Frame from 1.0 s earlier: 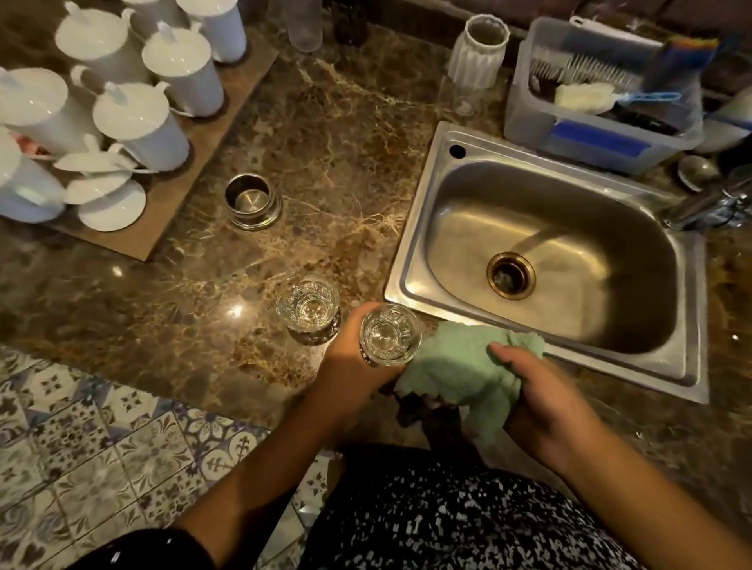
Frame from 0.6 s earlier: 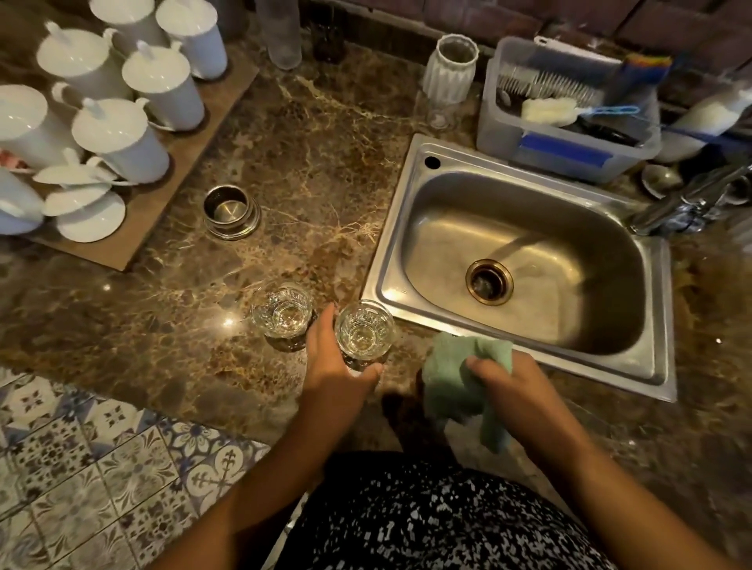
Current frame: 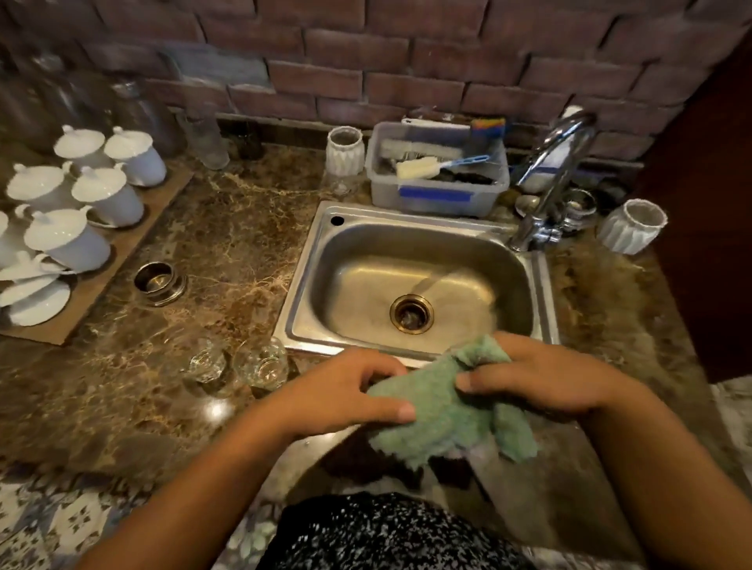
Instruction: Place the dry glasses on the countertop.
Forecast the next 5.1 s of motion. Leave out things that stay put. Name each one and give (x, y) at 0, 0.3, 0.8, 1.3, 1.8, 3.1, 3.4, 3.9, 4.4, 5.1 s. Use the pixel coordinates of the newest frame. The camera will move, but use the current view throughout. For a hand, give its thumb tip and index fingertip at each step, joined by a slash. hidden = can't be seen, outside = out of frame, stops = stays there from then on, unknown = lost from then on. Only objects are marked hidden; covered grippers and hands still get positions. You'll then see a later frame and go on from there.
green cloth with pink underside: (449, 408) (501, 380) (551, 406) (512, 409) (418, 421) (414, 421) (428, 408) stops
small clear drinking glass: (263, 364) (263, 364) (263, 364) (263, 364) (263, 364) (263, 364) (263, 364) (263, 364) (257, 363) (155, 339)
small clear drinking glass: (202, 363) (202, 363) (202, 363) (202, 363) (202, 363) (202, 363) (202, 363) hidden hidden (70, 379)
left hand: (415, 409)/(410, 397) (475, 347)/(481, 336) (553, 377)/(558, 372) (509, 398)/(515, 372) (391, 412)/(392, 377) (385, 432)/(389, 387) (274, 412)/(282, 399) (209, 393)/(201, 344) (211, 379)/(227, 319) (66, 401)/(57, 344)
right hand: (454, 379)/(435, 381) (550, 357)/(518, 352) (611, 407)/(592, 392) (568, 399)/(556, 389) (463, 416)/(469, 415) (451, 405)/(448, 379) (378, 424)/(386, 405) (256, 399)/(274, 343) (247, 392)/(238, 338) (139, 370)/(124, 319)

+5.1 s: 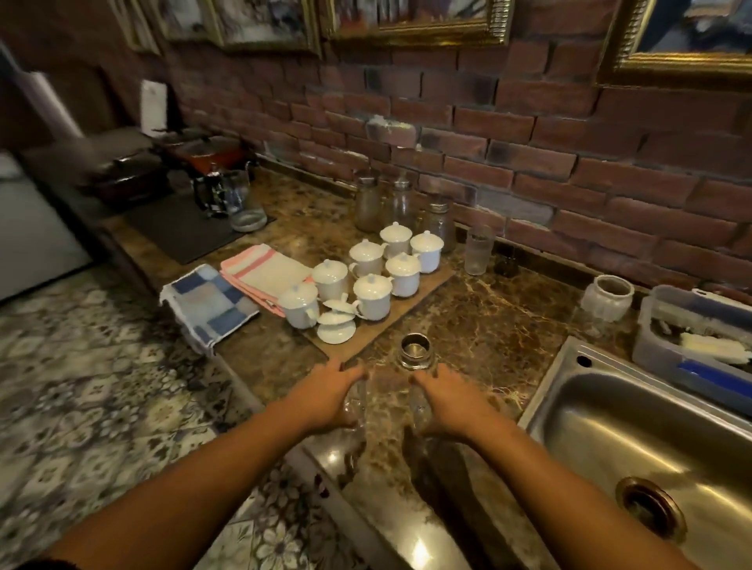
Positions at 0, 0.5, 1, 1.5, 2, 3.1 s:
small clear drinking glass: (422, 403) (245, 370) (170, 372) (235, 328) (281, 341) (297, 359)
small clear drinking glass: (354, 402) (161, 386) (104, 372) (192, 318) (256, 324) (278, 343)
left hand: (362, 422)/(368, 375) (157, 408)/(163, 352) (89, 385)/(110, 337) (185, 324)/(202, 293) (243, 328)/(270, 302) (264, 348)/(291, 321)
right hand: (413, 425)/(412, 377) (233, 396)/(225, 350) (149, 387)/(146, 339) (217, 337)/(222, 298) (262, 339)/(280, 305) (276, 357)/(302, 329)

